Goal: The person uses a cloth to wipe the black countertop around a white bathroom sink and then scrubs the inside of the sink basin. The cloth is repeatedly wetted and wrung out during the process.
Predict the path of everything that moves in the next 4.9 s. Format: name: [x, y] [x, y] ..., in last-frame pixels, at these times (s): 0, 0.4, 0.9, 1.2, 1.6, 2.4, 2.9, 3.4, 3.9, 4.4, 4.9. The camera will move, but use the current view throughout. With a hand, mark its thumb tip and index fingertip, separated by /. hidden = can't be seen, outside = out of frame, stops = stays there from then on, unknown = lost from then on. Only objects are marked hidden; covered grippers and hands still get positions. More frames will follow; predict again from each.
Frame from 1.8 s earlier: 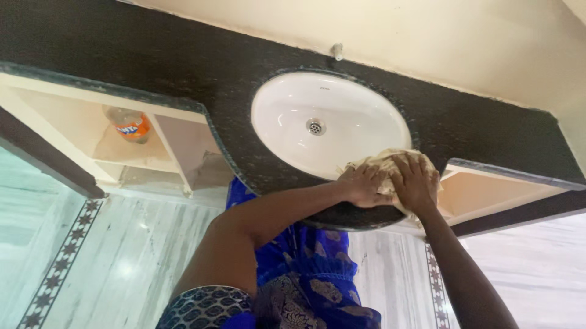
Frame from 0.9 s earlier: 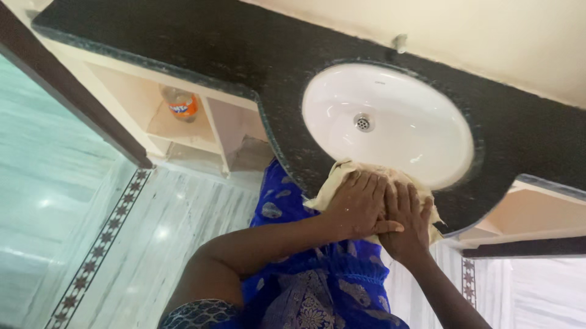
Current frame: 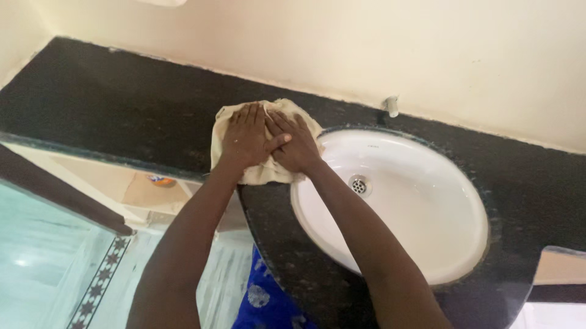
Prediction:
cream cleaning cloth: [266, 141] [333, 111] [400, 131] [438, 177] [411, 221] [342, 222] [422, 238] [327, 241] [341, 273] [435, 262] [473, 203]
left hand: [290, 137]/[258, 102] [336, 138]/[334, 92] [397, 142]/[403, 109] [441, 204]/[442, 169] [403, 245]/[397, 222] [359, 226]/[348, 208] [430, 254]/[421, 240] [336, 253]/[329, 217] [354, 308]/[344, 255] [494, 309]/[471, 257] [526, 243]/[502, 198]
right hand: [270, 146]/[268, 116] [339, 123]/[342, 99] [403, 143]/[417, 116] [443, 197]/[453, 166] [401, 240]/[401, 223] [365, 231]/[358, 224] [430, 248]/[426, 235] [338, 259]/[342, 230] [357, 319]/[356, 276] [474, 259]/[464, 233] [502, 194]/[509, 177]

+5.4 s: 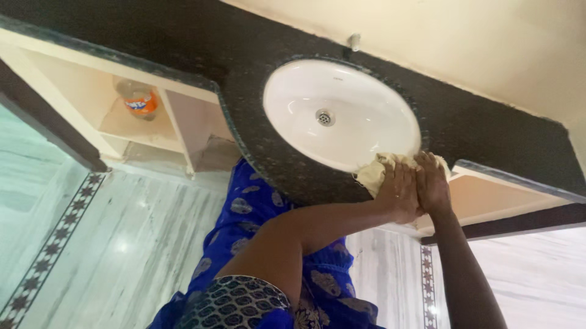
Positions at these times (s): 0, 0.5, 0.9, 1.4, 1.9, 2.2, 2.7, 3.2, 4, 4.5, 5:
cream cleaning cloth: [396, 172] [316, 178] [308, 177] [309, 174] [254, 76] [258, 43] [261, 69] [264, 116] [347, 185] [285, 166] [242, 118]
left hand: [426, 211]/[414, 168] [334, 214]/[315, 154] [311, 203]/[302, 151] [319, 199]/[304, 152] [267, 73]/[245, 47] [269, 33]/[243, 15] [266, 59]/[246, 42] [282, 116]/[261, 90] [360, 196]/[339, 168] [274, 188]/[275, 160] [231, 119]/[231, 102]
right hand: [421, 169]/[419, 156] [317, 172]/[321, 155] [300, 197]/[311, 157] [305, 198]/[314, 163] [249, 86]/[254, 58] [251, 41]/[256, 22] [261, 69]/[266, 49] [267, 132]/[274, 105] [344, 202]/[353, 172] [270, 196]/[279, 156] [230, 139]/[239, 105]

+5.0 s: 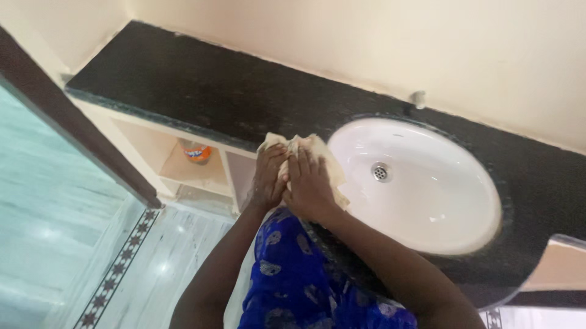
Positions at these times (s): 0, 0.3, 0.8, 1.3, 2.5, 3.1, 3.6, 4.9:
cream cleaning cloth: [299, 169] [339, 217] [427, 261] [455, 239] [402, 178] [420, 210] [414, 173] [415, 179]
left hand: [288, 174]/[288, 154] [328, 234]/[320, 206] [441, 298]/[423, 246] [450, 216]/[427, 203] [370, 159]/[371, 161] [370, 152]/[364, 149] [370, 151]/[371, 151] [366, 147]/[366, 145]
right hand: [285, 188]/[294, 154] [321, 249]/[327, 207] [426, 294]/[435, 249] [479, 226]/[465, 217] [396, 167]/[396, 147] [397, 214]/[384, 202] [379, 169]/[387, 153] [406, 194]/[409, 175]

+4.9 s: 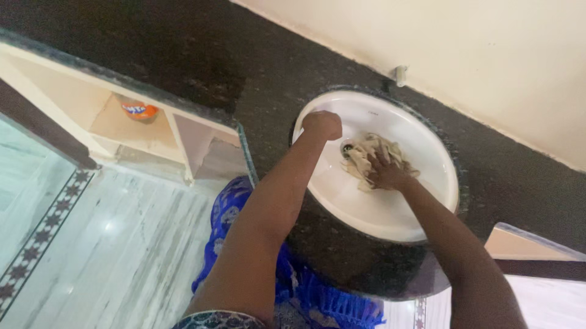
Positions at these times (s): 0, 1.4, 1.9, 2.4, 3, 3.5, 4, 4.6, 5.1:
cream cleaning cloth: [375, 161] [335, 153] [352, 150] [322, 159] [346, 150] [348, 101] [435, 144] [320, 76] [382, 93]
left hand: [332, 128]/[332, 124] [360, 121]/[339, 123] [347, 120]/[329, 125] [343, 136]/[330, 134] [328, 135]/[323, 135] [351, 77]/[349, 74] [342, 82]/[339, 85] [345, 74]/[340, 61] [339, 84]/[336, 83]
right hand: [366, 176]/[369, 156] [327, 164]/[323, 149] [375, 135]/[366, 126] [328, 156]/[321, 147] [344, 160]/[344, 144] [321, 129]/[316, 117] [429, 150]/[447, 136] [308, 109]/[312, 81] [378, 117]/[387, 77]

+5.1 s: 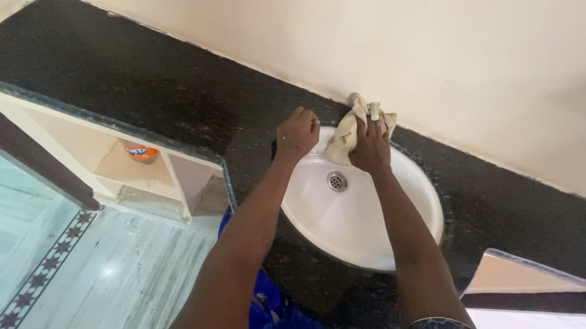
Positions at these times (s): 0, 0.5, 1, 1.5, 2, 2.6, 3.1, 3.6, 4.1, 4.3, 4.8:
cream cleaning cloth: [359, 130] [439, 194] [438, 214] [361, 132] [449, 195] [349, 254] [343, 219] [346, 199] [325, 185] [336, 189] [327, 194]
left hand: [315, 123]/[312, 122] [308, 130]/[306, 130] [324, 182]/[316, 176] [322, 176]/[310, 169] [321, 169]/[304, 171] [328, 164]/[320, 157] [329, 160]/[322, 157] [327, 161]/[320, 159] [314, 162]/[309, 158] [318, 163]/[310, 159] [314, 180]/[305, 173]
right hand: [357, 152]/[362, 116] [416, 203]/[445, 183] [416, 229]/[449, 200] [338, 153]/[368, 115] [421, 202]/[464, 184] [334, 277]/[351, 236] [331, 226]/[341, 202] [345, 196]/[348, 179] [317, 193]/[319, 175] [330, 198]/[333, 187] [319, 199]/[323, 183]

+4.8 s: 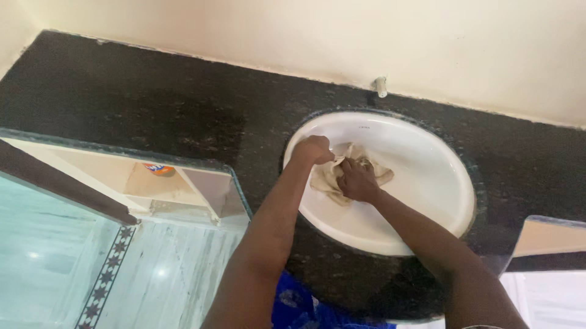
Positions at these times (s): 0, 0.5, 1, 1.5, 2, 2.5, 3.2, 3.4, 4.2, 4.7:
cream cleaning cloth: [348, 172] [358, 162] [360, 166] [396, 129] [399, 156] [403, 194] [334, 170] [345, 156] [343, 212] [373, 162]
left hand: [331, 160]/[322, 153] [331, 149]/[322, 145] [333, 151]/[321, 145] [340, 136]/[328, 132] [321, 97]/[317, 99] [323, 106]/[317, 107] [342, 108]/[336, 112] [340, 109]/[334, 113] [333, 125]/[330, 124] [342, 149]/[333, 139]
right hand: [340, 178]/[342, 161] [348, 167]/[353, 160] [347, 170]/[355, 167] [411, 120]/[420, 107] [297, 166]/[294, 152] [412, 182]/[390, 169] [318, 196]/[306, 161] [328, 164]/[328, 145] [341, 212]/[346, 195] [357, 168]/[372, 146]

